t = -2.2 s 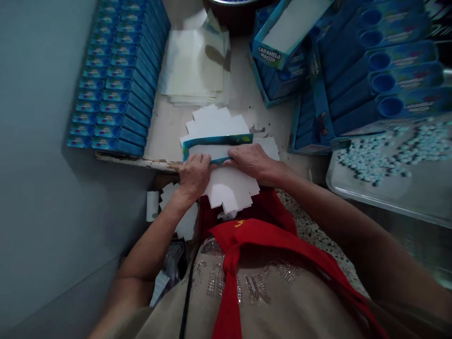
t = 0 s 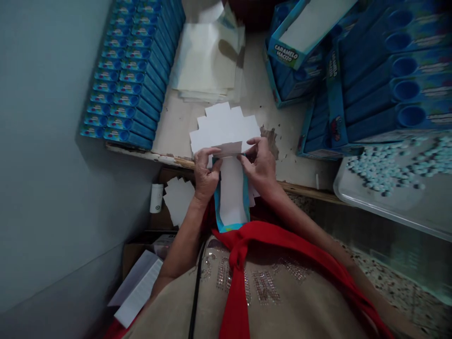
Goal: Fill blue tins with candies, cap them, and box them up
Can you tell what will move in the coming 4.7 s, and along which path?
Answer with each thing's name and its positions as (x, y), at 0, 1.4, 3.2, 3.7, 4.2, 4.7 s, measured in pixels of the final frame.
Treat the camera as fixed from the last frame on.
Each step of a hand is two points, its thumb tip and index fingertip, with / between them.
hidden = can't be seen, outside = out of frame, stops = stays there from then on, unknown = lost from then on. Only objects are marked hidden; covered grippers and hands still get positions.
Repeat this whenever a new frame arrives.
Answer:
blue and white cardboard display box: (232, 188) (229, 193) outside stops
blue and white cardboard display box: (225, 130) (225, 130) (225, 130) (225, 162) (216, 168) (228, 179)
left hand: (220, 159)/(218, 152) (222, 162)/(222, 158) (214, 119)/(212, 99) (211, 153)/(195, 127) (187, 134)/(190, 120) unknown

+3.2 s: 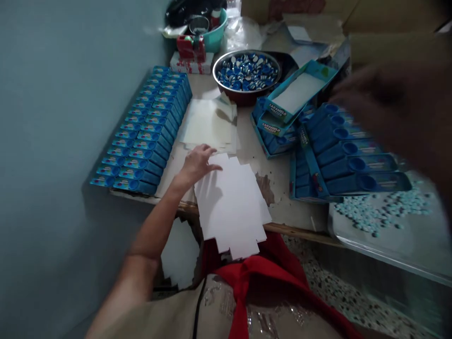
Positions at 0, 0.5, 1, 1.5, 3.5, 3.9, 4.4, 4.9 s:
blue and white cardboard display box: (230, 204) (232, 205) (228, 210) (238, 222) (229, 210) (219, 194) (219, 185) (222, 184)
left hand: (218, 166)/(216, 151) (215, 196)/(201, 172) (198, 184)/(199, 170) unknown
right hand: (324, 99)/(320, 106) (234, 172)/(235, 162) (250, 171)/(248, 157) (239, 183)/(236, 178) (230, 178)/(234, 174) (255, 178)/(257, 176) (250, 196)/(244, 190) (237, 202)/(235, 197)

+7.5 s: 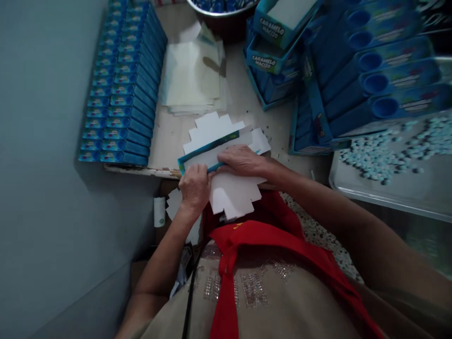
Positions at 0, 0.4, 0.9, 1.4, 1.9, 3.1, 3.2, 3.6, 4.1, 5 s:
blue and white cardboard display box: (218, 153) (233, 186) (236, 188) (231, 192) (229, 192) (237, 193) (237, 192) (238, 192) (235, 193) outside
left hand: (212, 171)/(207, 175) (215, 158)/(190, 146) (212, 167)/(210, 154) (208, 165)/(207, 158) (206, 158)/(207, 159) (199, 156)/(213, 164) (206, 154)/(213, 163) (217, 166)/(221, 159) (212, 162)/(215, 163) (205, 143)/(198, 122)
right hand: (220, 167)/(223, 167) (243, 171)/(231, 171) (240, 159)/(231, 157) (234, 158)/(229, 162) (230, 160)/(218, 157) (236, 165)/(230, 160) (234, 165)/(231, 162) (234, 162)/(224, 152) (218, 158)/(221, 158) outside

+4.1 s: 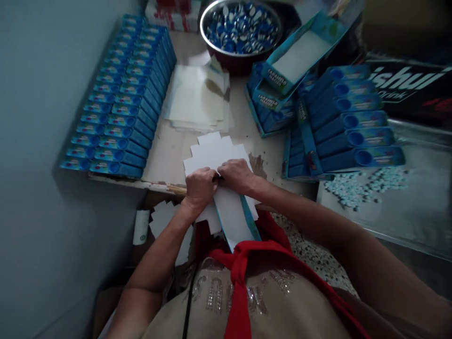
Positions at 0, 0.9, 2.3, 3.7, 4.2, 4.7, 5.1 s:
blue and white cardboard display box: (232, 211) (324, 43) (326, 62) stops
blue and white cardboard display box: (214, 154) (214, 154) (226, 196) (230, 202) (223, 201) (219, 197) (215, 167)
left hand: (214, 180)/(217, 180) (207, 160)/(203, 140) (210, 163)/(216, 152) (212, 165)/(217, 159) (207, 159)/(204, 154) (211, 161)/(208, 151) (225, 201)/(224, 194)
right hand: (221, 177)/(222, 177) (309, 59)/(307, 70) (229, 161)/(223, 160) (233, 158)/(224, 150) unknown

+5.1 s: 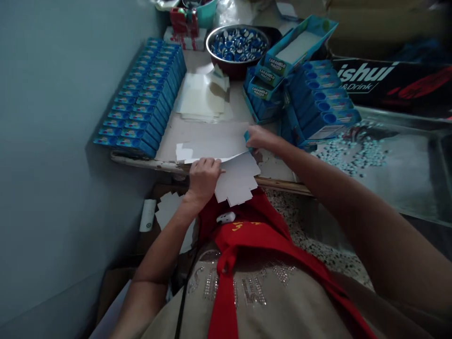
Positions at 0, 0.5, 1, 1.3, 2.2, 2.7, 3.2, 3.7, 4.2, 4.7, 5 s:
blue and white cardboard display box: (214, 146) (219, 141) (221, 141) (223, 143) (221, 149) (221, 149) (221, 152) (218, 153) (220, 156) (224, 149) (226, 154)
left hand: (223, 173)/(222, 168) (219, 152)/(217, 158) (217, 151)/(219, 157) (222, 154)/(223, 156) (225, 163)/(218, 164) (222, 164)/(221, 164) (221, 167)/(227, 170) (242, 164)/(244, 164) (253, 160)/(253, 161) (239, 172)/(240, 177) (228, 181)/(229, 186)
right hand: (249, 147)/(247, 146) (241, 145)/(236, 150) (237, 149)/(237, 156) (238, 151)/(234, 152) (230, 160)/(236, 161) (235, 164)/(238, 162) (253, 148)/(254, 135) (255, 149)/(256, 130) (257, 146)/(252, 130) (245, 146)/(243, 123) (241, 152)/(233, 133)

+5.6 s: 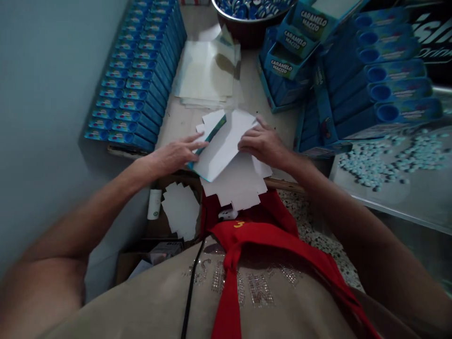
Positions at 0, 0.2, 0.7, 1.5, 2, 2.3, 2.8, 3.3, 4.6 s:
blue and white cardboard display box: (222, 146) (220, 141) (226, 154) (241, 173) (238, 175) (240, 183) (240, 180) (238, 182) hidden
left hand: (191, 161)/(196, 169) (203, 161)/(210, 154) (217, 152)/(211, 158) (234, 160)/(216, 145) (222, 157)/(218, 140) (224, 162)/(231, 154) (229, 155)/(231, 151) (223, 148)/(224, 152) (197, 127)/(193, 122)
right hand: (239, 148)/(237, 153) (231, 152)/(225, 158) (225, 163)/(224, 156) (254, 166)/(250, 171) unknown

